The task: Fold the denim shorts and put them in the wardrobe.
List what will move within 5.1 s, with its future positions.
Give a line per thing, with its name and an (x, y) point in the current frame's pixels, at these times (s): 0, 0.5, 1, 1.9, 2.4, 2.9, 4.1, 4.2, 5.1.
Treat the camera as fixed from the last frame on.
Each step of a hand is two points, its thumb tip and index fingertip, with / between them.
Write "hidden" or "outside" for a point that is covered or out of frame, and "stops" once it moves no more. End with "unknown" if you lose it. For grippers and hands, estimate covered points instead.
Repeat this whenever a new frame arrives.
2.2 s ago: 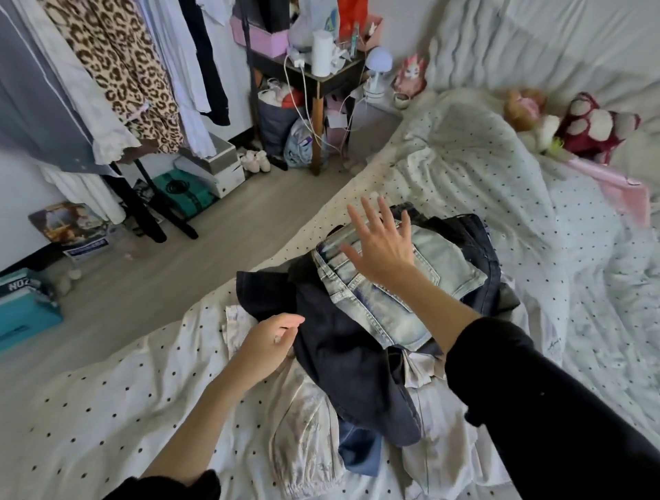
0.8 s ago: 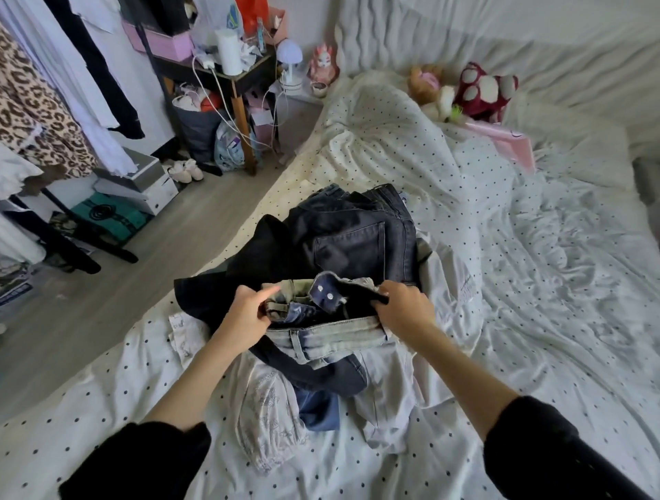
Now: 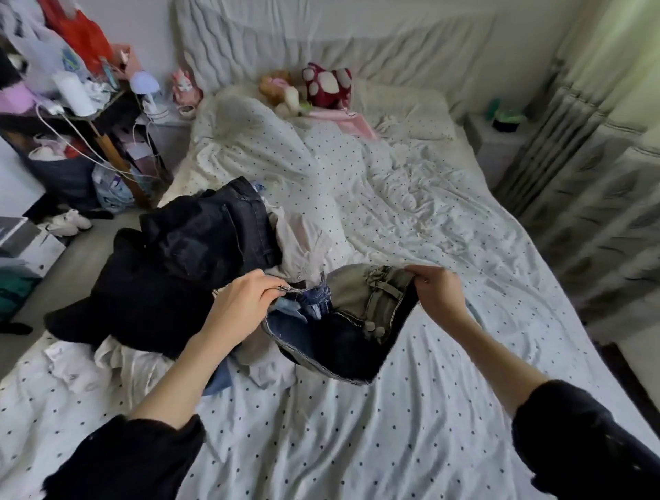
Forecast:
light-wash denim shorts: (342, 314) (490, 337) (466, 358) (467, 365) (466, 364) (457, 361) (450, 357) (452, 357) (455, 357)
left hand: (280, 285)/(290, 283) (446, 337)/(454, 327) (464, 398)/(462, 375) (423, 325)/(417, 329) (395, 334)/(396, 332) (395, 319)/(393, 323) (418, 332)/(417, 312) (438, 353)/(436, 330) (464, 412)/(462, 391)
right hand: (424, 283)/(400, 272) (580, 333)/(558, 318) (532, 397)/(528, 386) (481, 334)/(477, 324) (450, 293)/(454, 299) (446, 291)/(435, 279) (477, 371)/(474, 350) (483, 390)/(481, 366) (491, 410)/(476, 390)

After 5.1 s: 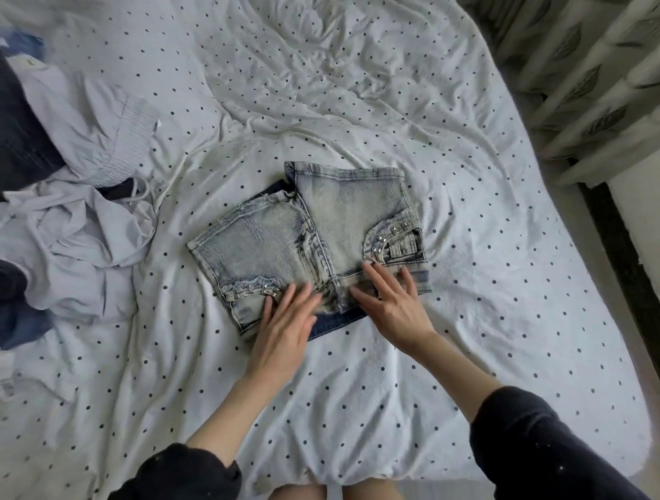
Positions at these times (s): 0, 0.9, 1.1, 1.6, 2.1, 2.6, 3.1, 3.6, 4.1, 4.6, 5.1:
light-wash denim shorts: (318, 247) (330, 238) (349, 228) (361, 229) (365, 235) (370, 281) (364, 265) (361, 238) (352, 235) (354, 236) (373, 290)
left hand: (314, 317)/(319, 290) (312, 234)/(301, 223) (390, 205)/(373, 186) (335, 252)/(318, 248) (348, 278)/(333, 270) (343, 282)/(328, 298) (333, 284)/(328, 304) (342, 263)/(334, 260) (333, 221)/(306, 250) (329, 223)/(318, 228) (334, 275)/(337, 274)
right hand: (364, 304)/(350, 282) (368, 269)/(352, 271) (435, 236)/(406, 245) (425, 270)/(428, 272) (413, 285)/(424, 285) (413, 334)/(421, 334) (423, 278)/(430, 285) (412, 212)/(411, 214) (381, 238)/(391, 216) (390, 221)/(403, 239) (419, 283)/(419, 293)

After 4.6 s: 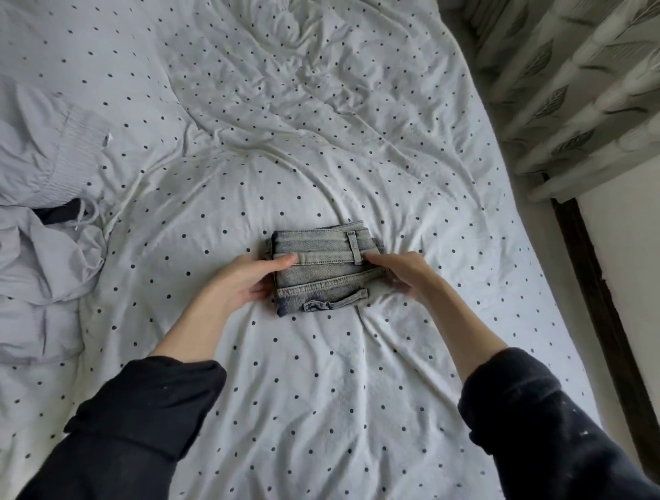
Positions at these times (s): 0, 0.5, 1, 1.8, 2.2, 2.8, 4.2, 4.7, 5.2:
light-wash denim shorts: (325, 270) (340, 335) outside hidden hidden hidden hidden hidden hidden
left hand: (297, 259)/(287, 260) (297, 329)/(303, 321) outside unknown
right hand: (362, 256)/(376, 272) (388, 336)/(388, 343) outside unknown

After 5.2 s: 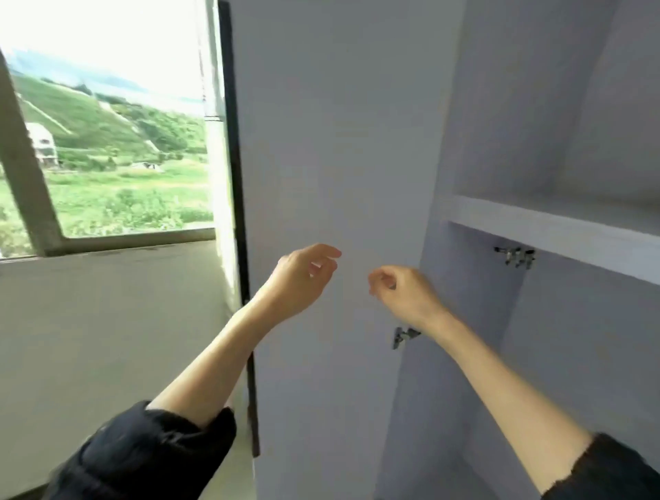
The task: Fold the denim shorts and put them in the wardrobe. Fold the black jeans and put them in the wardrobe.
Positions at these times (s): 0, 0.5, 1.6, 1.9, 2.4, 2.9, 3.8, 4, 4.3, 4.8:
left hand: (327, 262)/(342, 257) outside unknown
right hand: (370, 278)/(365, 281) outside unknown

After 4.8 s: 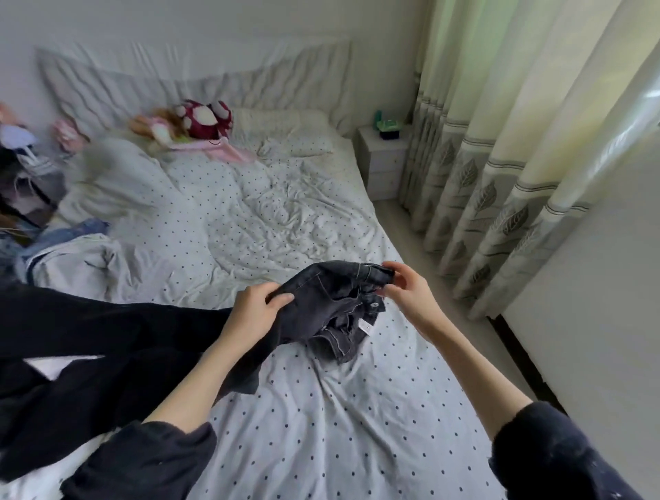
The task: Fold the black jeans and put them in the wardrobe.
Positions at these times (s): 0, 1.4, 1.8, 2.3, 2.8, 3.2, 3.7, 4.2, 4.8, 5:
black jeans: (175, 345) (202, 327) (216, 333) (247, 329) (298, 333) (313, 346) (271, 357) (251, 361) (221, 366) (211, 358)
left hand: (290, 295)/(282, 303) (288, 318)/(291, 306) (313, 375)/(309, 345) (333, 384)/(347, 339) (391, 389)/(415, 368) (400, 415)/(418, 390) (324, 418)/(336, 389) (154, 423)/(154, 397) (129, 399)/(135, 386) (97, 373)/(103, 359)
right hand: (384, 289)/(380, 268) (366, 316)/(363, 306) (382, 374)/(368, 359) (380, 355)/(380, 360) (447, 372)/(451, 377) (476, 401)/(479, 400) (369, 402)/(373, 393) (216, 369)/(217, 357) (188, 370)/(191, 368) (181, 337)/(189, 333)

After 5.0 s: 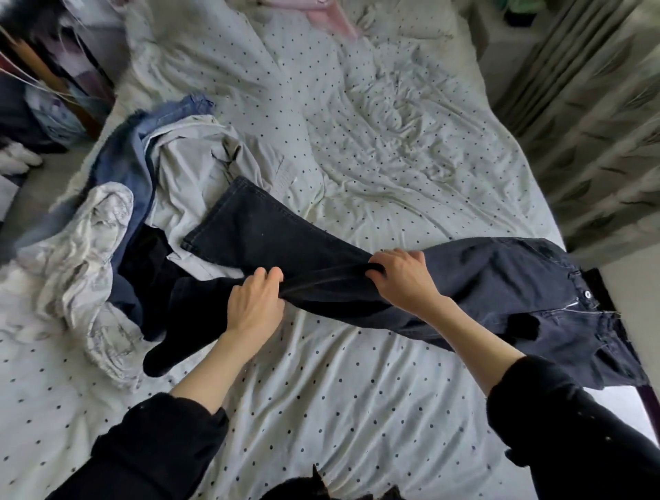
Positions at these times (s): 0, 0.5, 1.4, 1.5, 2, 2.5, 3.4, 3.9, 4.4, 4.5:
black jeans: (397, 294) (392, 256) (403, 249) (400, 252) (379, 259) (356, 278) (367, 290) (379, 250) (367, 234) (360, 236)
left hand: (274, 291)/(276, 276) (253, 180)/(249, 175) (244, 219)/(211, 202) (237, 216)/(207, 206) (176, 232)/(167, 233) (120, 266)/(116, 259) (216, 235)/(211, 220) (244, 150)/(231, 160) (195, 89)/(194, 94) (171, 111)/(171, 114)
right hand: (367, 266)/(368, 262) (374, 203)/(382, 195) (341, 280)/(346, 251) (338, 283)/(342, 254) (311, 285)/(322, 263) (303, 285)/(315, 277) (317, 255)/(321, 233) (355, 232)/(358, 199) (363, 222)/(360, 186) (356, 231)/(348, 197)

